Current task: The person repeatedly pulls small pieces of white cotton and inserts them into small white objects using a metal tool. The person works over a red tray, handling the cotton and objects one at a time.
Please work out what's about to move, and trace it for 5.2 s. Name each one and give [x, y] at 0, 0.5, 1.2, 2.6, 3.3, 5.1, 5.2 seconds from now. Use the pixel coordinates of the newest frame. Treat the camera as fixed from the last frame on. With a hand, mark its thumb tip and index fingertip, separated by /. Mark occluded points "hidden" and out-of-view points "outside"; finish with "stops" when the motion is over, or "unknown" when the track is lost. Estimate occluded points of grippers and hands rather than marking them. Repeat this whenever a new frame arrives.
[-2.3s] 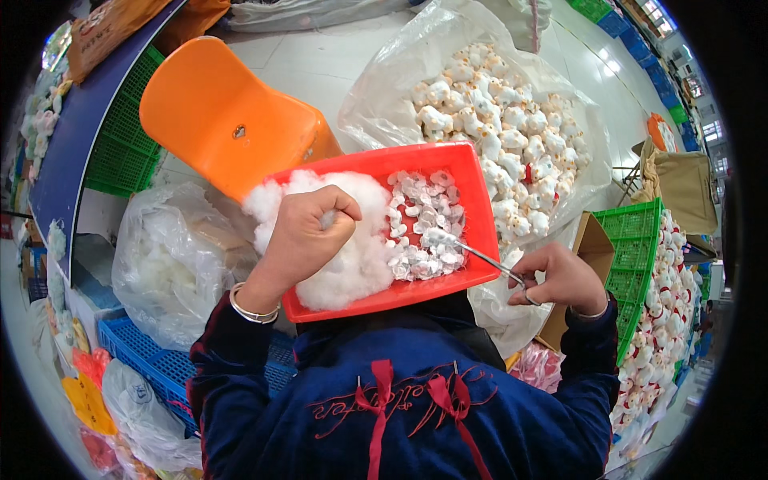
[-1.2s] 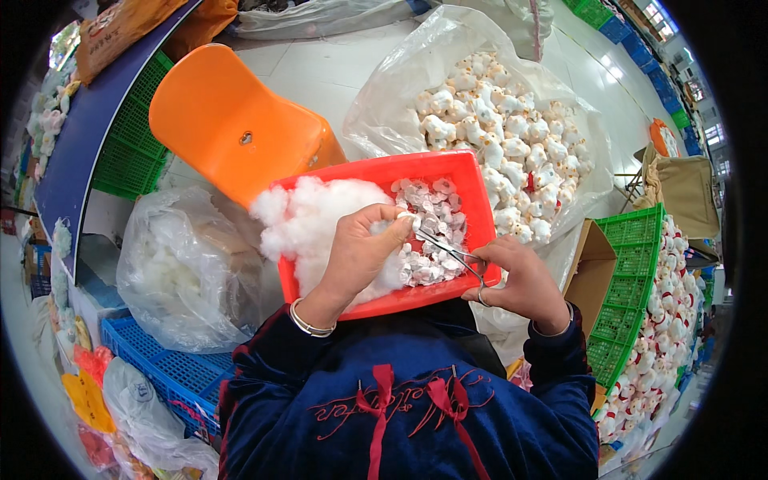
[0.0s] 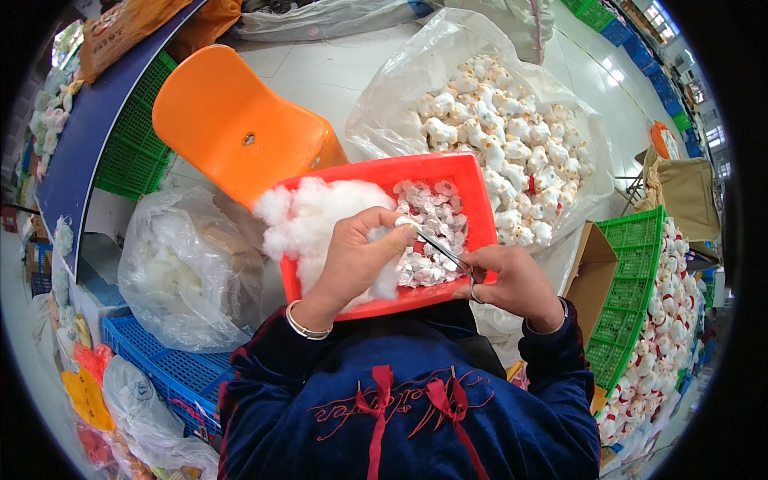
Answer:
metal forceps: [445, 252] [441, 265] [421, 271] [447, 253] [433, 242] [436, 241] [440, 235]
small white fabric piece: [407, 223] [371, 197] [366, 202] [396, 232] [389, 226] stops
small tuft of white cotton: hidden hidden [372, 258] [410, 245] [411, 227] [402, 221] [402, 218]
left hand: [411, 231]/[413, 232] [359, 191]/[375, 196] [350, 196]/[366, 194] [401, 239]/[408, 234] [392, 235]/[392, 222] [384, 222]/[389, 225] [385, 220]/[390, 221]
right hand: [461, 294]/[462, 268] [459, 302]/[457, 272] [454, 295]/[443, 269] [467, 286]/[459, 253] [467, 282]/[466, 248] [478, 259]/[472, 227] [480, 262]/[474, 234]

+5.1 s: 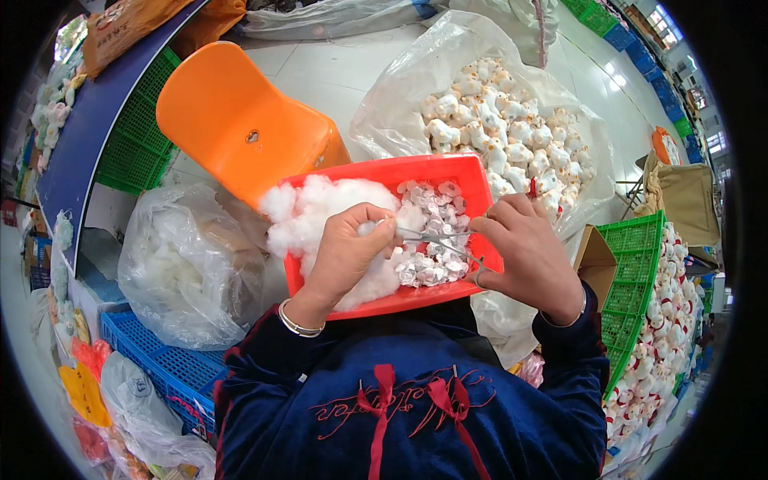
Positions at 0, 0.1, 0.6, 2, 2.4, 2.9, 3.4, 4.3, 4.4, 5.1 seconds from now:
right hand: [483, 260]/[478, 228] [484, 264]/[479, 235] [480, 272]/[476, 230] [462, 277]/[455, 247] [460, 281]/[453, 242] [464, 278]/[459, 239] [458, 279]/[451, 246] [460, 280]/[456, 240] [460, 279]/[454, 247] [462, 281]/[457, 254]

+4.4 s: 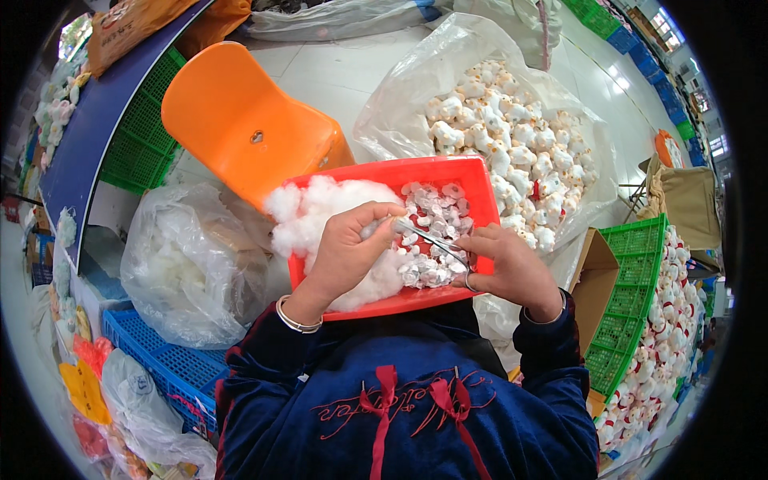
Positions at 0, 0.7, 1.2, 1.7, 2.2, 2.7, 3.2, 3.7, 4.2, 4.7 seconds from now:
metal forceps: [438, 244] [442, 244] [418, 254] [415, 231] [432, 226] [419, 232] [417, 233] [416, 232] [425, 228] [421, 228]
small white fabric piece: [398, 222] [399, 220] [398, 208] [392, 194] [386, 203] [387, 196] [381, 187] [390, 192] [386, 195] [395, 190]
left hand: [392, 226]/[403, 215] [391, 222]/[401, 213] [391, 216]/[397, 199] [389, 204]/[389, 193] [382, 210]/[383, 199] [381, 207]/[384, 192] [375, 199]/[380, 183] [389, 208]/[393, 195] [382, 203]/[388, 194] [399, 215]/[404, 207]
right hand: [463, 280]/[456, 248] [464, 282]/[459, 255] [418, 295]/[418, 297] [411, 270]/[423, 249] [441, 271]/[451, 231] [429, 276]/[437, 253] [427, 279]/[435, 257] [414, 276]/[422, 255] [437, 269]/[446, 230] [425, 279]/[432, 253]

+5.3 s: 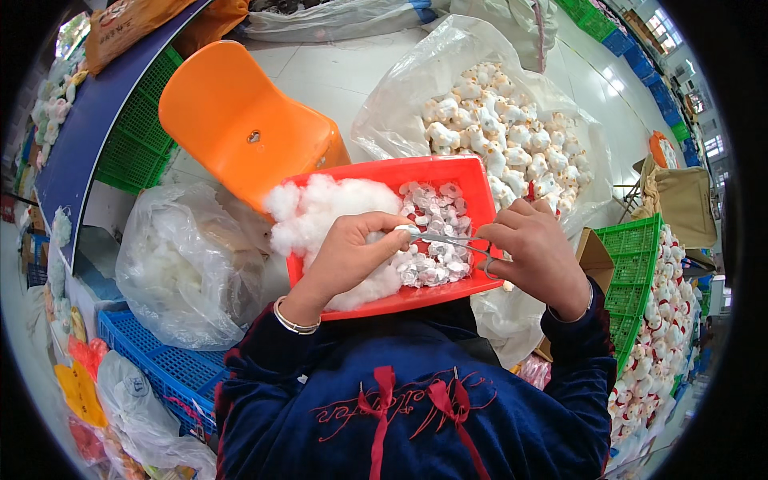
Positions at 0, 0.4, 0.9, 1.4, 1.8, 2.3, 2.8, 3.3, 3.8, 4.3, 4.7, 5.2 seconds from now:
metal forceps: [454, 241] [449, 234] [434, 242] [420, 256] [447, 235] [445, 242] [470, 235] [446, 235] [446, 245] [448, 241] [448, 245] [442, 245]
small white fabric piece: [408, 233] [398, 220] [389, 209] [394, 211] [387, 211] [400, 220] [397, 223] [396, 219] [409, 238] [408, 230] [409, 238] [396, 234]
left hand: [404, 235]/[406, 227] [389, 219]/[396, 217] [392, 216]/[395, 204] [388, 211]/[396, 203] [383, 211]/[393, 206] [399, 224]/[403, 218] [400, 228]/[401, 218] [399, 225]/[403, 216] [402, 235]/[407, 229] [399, 228]/[406, 226] [403, 236]/[409, 229] [395, 237]/[401, 227]
right hand: [489, 266]/[483, 237] [476, 276]/[476, 233] [453, 287]/[455, 265] [450, 286]/[445, 253] [468, 276]/[470, 250] [467, 278]/[467, 253] [484, 275]/[481, 239] [475, 272]/[475, 243] [477, 275]/[473, 248] [480, 275]/[478, 234] [481, 275]/[477, 250] [480, 276]/[475, 244]

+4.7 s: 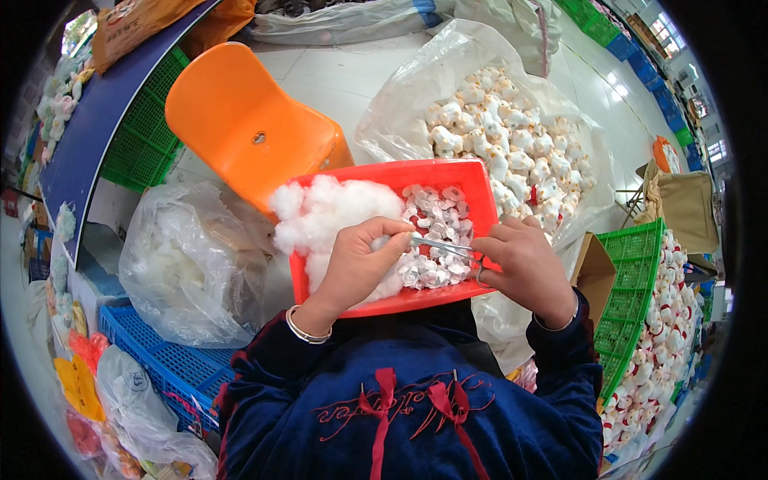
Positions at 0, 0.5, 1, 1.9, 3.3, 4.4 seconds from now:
left hand: [404, 237]/[410, 231] [396, 238]/[402, 228] [398, 245]/[402, 238] [384, 240]/[392, 240] [398, 243]/[395, 244] [398, 248]/[400, 245]
right hand: [481, 277]/[477, 251] [480, 278]/[475, 245] [479, 279]/[475, 252] [478, 245]/[476, 239] [489, 273]/[483, 250] [479, 286]/[475, 259]

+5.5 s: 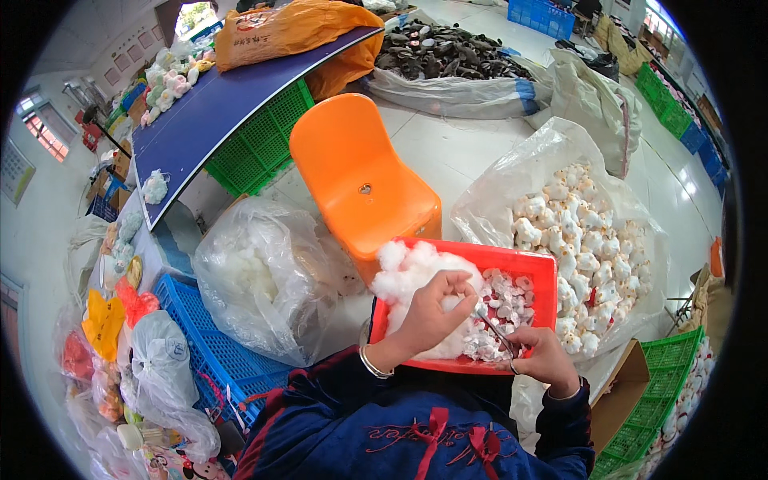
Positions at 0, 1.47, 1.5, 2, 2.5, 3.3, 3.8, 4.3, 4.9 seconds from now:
metal forceps: [496, 331] [491, 360] [491, 360] [495, 346] [494, 351] [481, 346] [479, 333] [482, 331] [474, 349]
small white fabric piece: [472, 300] [461, 340] [461, 340] [462, 326] [456, 316] [464, 317] [462, 308] [465, 306] [449, 340]
left hand: [475, 304]/[476, 290] [456, 344]/[462, 340] [454, 343]/[459, 339] [457, 319]/[447, 332] [455, 314]/[458, 316] [459, 317]/[461, 322] [459, 304]/[461, 303] [460, 310]/[460, 302] [449, 331]/[443, 335]
right hand: [496, 369]/[502, 348] [504, 392]/[521, 380] [504, 392]/[520, 380] [522, 376]/[526, 361] [508, 384]/[518, 361] [474, 381]/[487, 366] [472, 370]/[483, 348] [471, 371]/[484, 343] [480, 386]/[486, 355]

